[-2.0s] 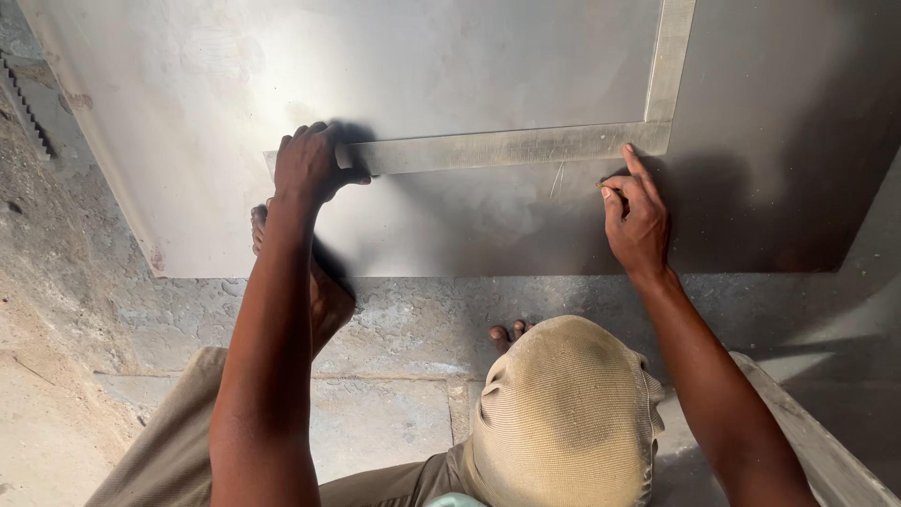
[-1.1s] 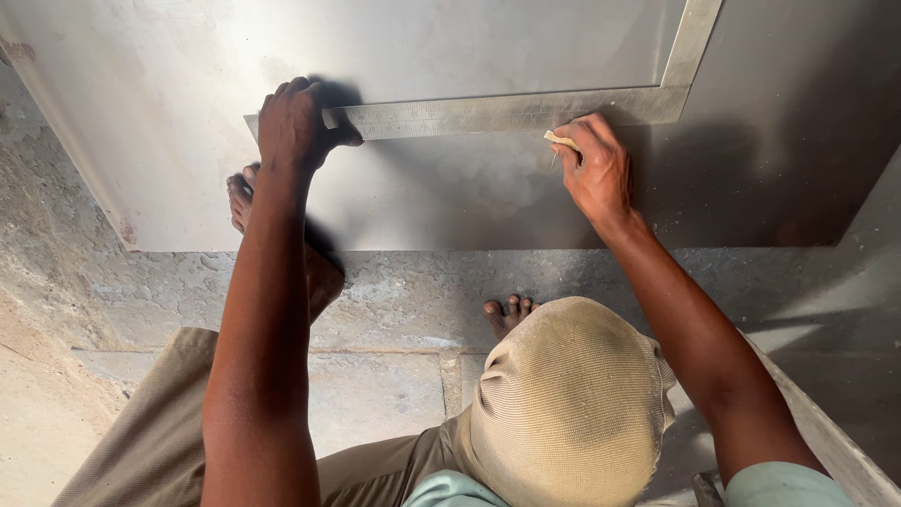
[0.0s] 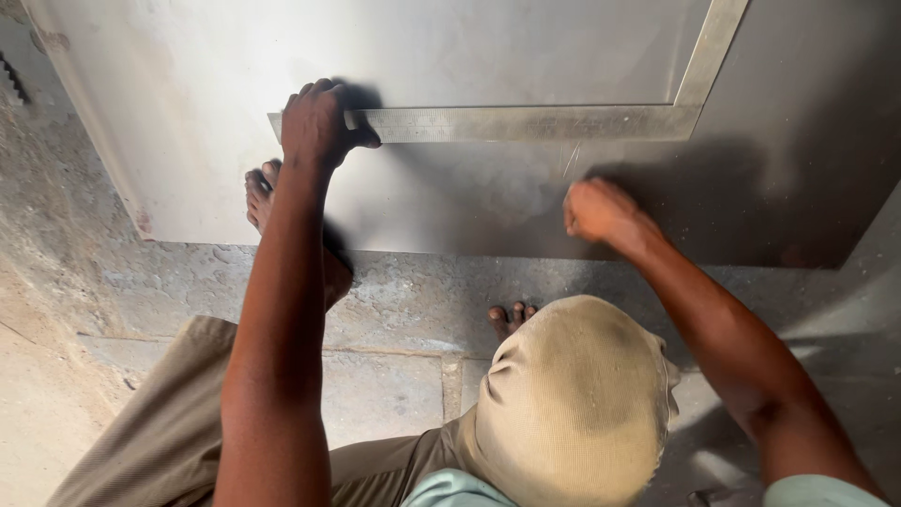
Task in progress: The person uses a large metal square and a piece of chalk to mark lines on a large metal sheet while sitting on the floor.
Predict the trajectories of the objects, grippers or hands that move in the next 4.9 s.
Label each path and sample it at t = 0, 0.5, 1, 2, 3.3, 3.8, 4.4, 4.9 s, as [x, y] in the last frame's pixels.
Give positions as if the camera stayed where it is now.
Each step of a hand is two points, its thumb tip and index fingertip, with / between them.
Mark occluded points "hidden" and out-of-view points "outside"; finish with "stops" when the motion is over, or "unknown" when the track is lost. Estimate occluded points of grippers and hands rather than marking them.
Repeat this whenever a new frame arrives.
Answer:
small yellowish marking chalk: [559, 146] [553, 147] hidden hidden [555, 145] [547, 138] [552, 145] [559, 179]
left hand: [373, 142]/[364, 113] [370, 138]/[361, 110] [372, 140]/[363, 111] [371, 139]/[365, 109] [382, 128]/[374, 96] [381, 122]/[373, 88] [384, 127]/[376, 96] [385, 127]/[376, 96]
right hand: [569, 204]/[565, 201] [550, 153]/[552, 143] [562, 208]/[555, 210] [552, 206]/[546, 204] [551, 149]/[553, 138] [555, 154]/[553, 158] [548, 149]/[550, 140] [565, 189]/[557, 193]

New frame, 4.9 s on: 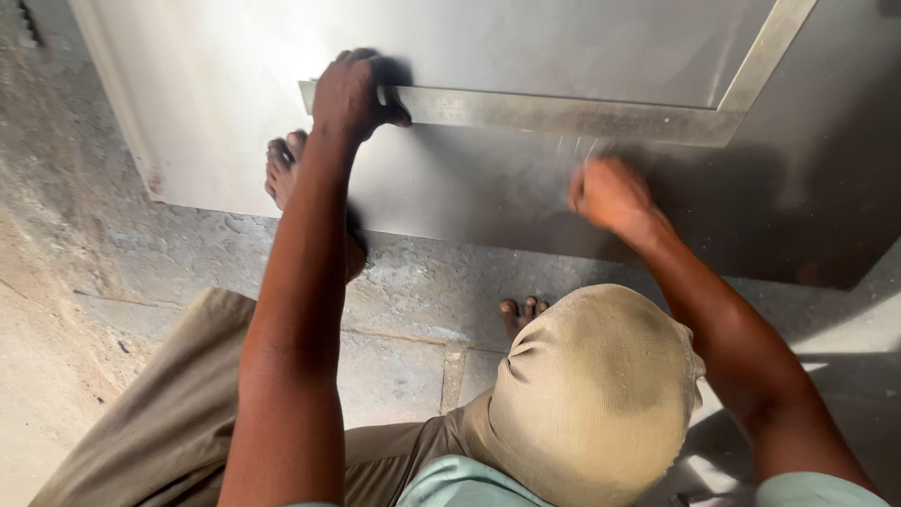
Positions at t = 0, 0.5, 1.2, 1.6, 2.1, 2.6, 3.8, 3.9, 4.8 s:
large L-shaped metal square: [546, 114] [544, 107] [546, 104] [545, 105] [548, 99] stops
small yellowish marking chalk: [574, 176] [552, 137] [561, 137] [552, 133] [533, 191] [538, 114] [536, 123] [532, 121] [528, 129]
left hand: [403, 115]/[396, 83] [398, 116]/[391, 82] [402, 118]/[393, 82] [400, 113]/[389, 80] [402, 108]/[393, 70] stops
right hand: [581, 186]/[572, 190] [549, 140]/[551, 131] [557, 146]/[560, 135] [546, 137]/[548, 128] [534, 192]/[533, 187] [542, 119]/[543, 118] [536, 129]/[537, 120] [537, 129]/[537, 122] [523, 137]/[526, 126]

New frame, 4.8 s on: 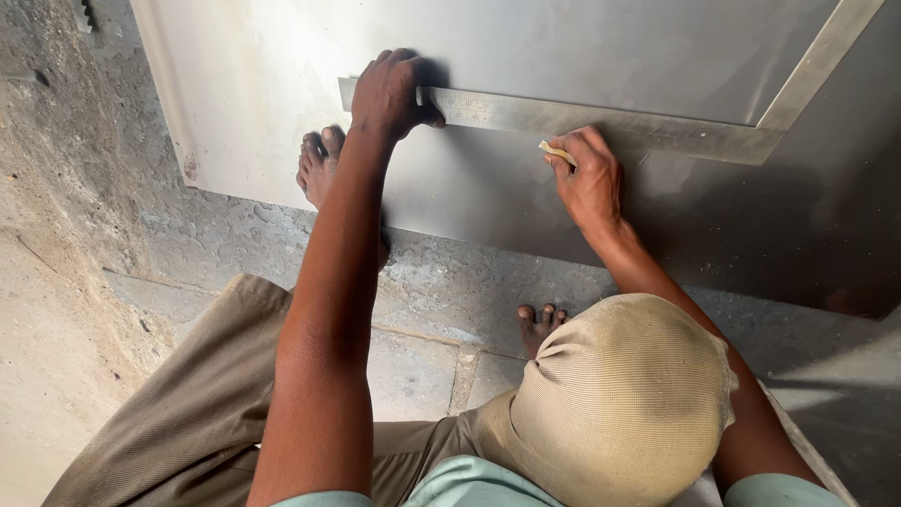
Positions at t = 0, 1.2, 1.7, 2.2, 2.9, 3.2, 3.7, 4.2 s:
large L-shaped metal square: [577, 120] [578, 115] [584, 123] [610, 79] [523, 124] [574, 72] [731, 82] [702, 125]
small yellowish marking chalk: [556, 152] [548, 140] [572, 166] outside [759, 299] [800, 233] [653, 298] [615, 312]
left hand: [438, 122]/[433, 83] [440, 123]/[428, 74] [437, 120]/[418, 72] [459, 92]/[432, 48] [404, 174]/[372, 163] [451, 156]/[408, 146] [658, 255]/[608, 231] [765, 104]/outside
right hand: [550, 160]/[554, 149] [549, 146]/[551, 142] [578, 168]/[572, 162] outside/[677, 484] outside [801, 238]/[797, 217] [626, 293]/[650, 294] [591, 307]/[612, 307]

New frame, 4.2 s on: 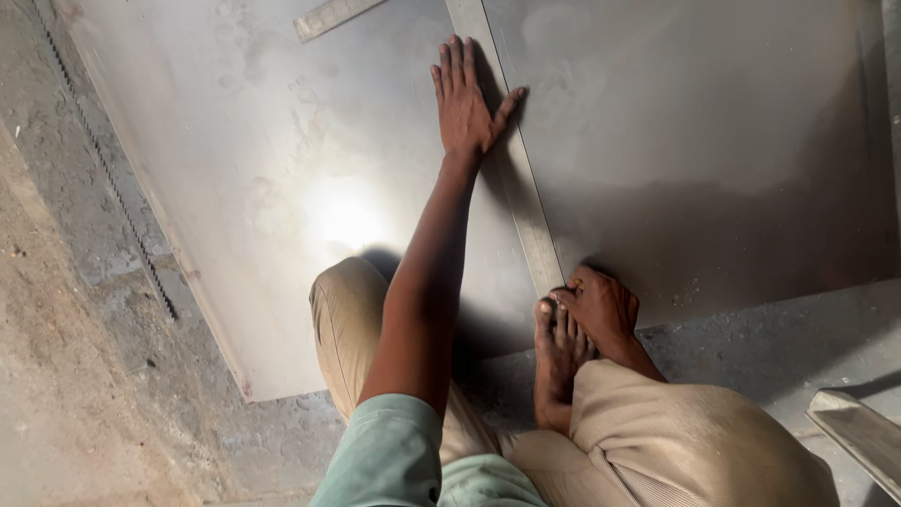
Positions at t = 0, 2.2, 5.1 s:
large L-shaped metal square: [500, 120] [520, 104] hidden
small yellowish marking chalk: [574, 283] [573, 259] [574, 245]
left hand: [520, 84]/[461, 39] [524, 52]/[493, 34] unknown
right hand: [549, 289]/[572, 282] [557, 267]/[575, 245] [544, 274]/[577, 243]

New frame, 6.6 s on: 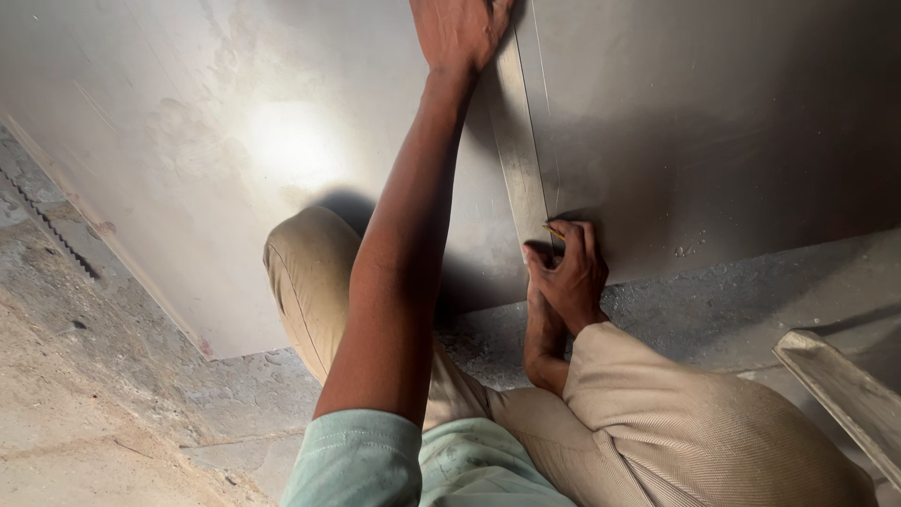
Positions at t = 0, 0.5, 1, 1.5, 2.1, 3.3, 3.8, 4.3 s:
large L-shaped metal square: [504, 63] [499, 61] [508, 81] [502, 81] [492, 84] hidden [510, 77] [510, 71]
small yellowish marking chalk: [555, 230] [569, 229] [584, 228] [600, 228] [544, 233] [549, 234] stops
left hand: outside/[481, 10] outside outside [502, 4]/outside [498, 14]/outside unknown
right hand: [527, 252]/[555, 225] outside outside [602, 233]/[605, 217] [513, 264]/[547, 230] [514, 262]/[550, 228] [519, 258]/[555, 227] [521, 255]/[558, 225]

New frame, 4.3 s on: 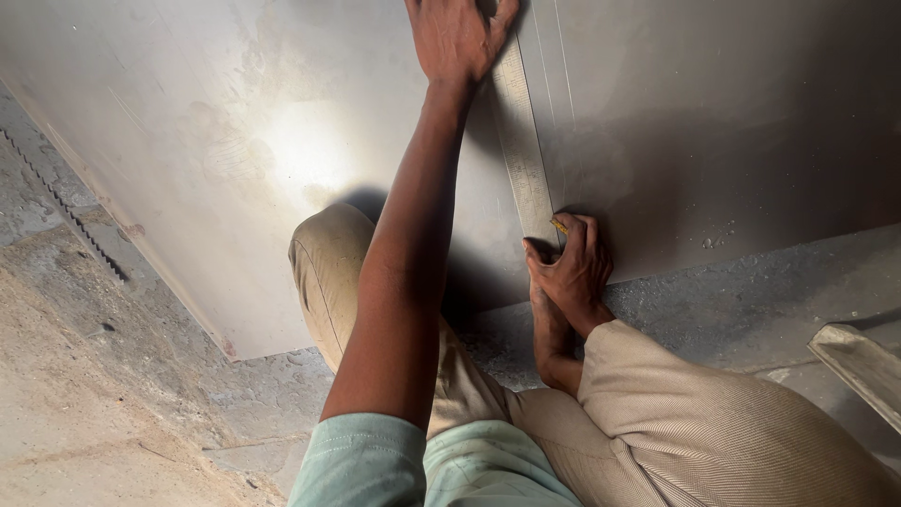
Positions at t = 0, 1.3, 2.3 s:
right hand: [526, 250]/[562, 219] [597, 249]/[580, 219] [519, 266]/[549, 223]

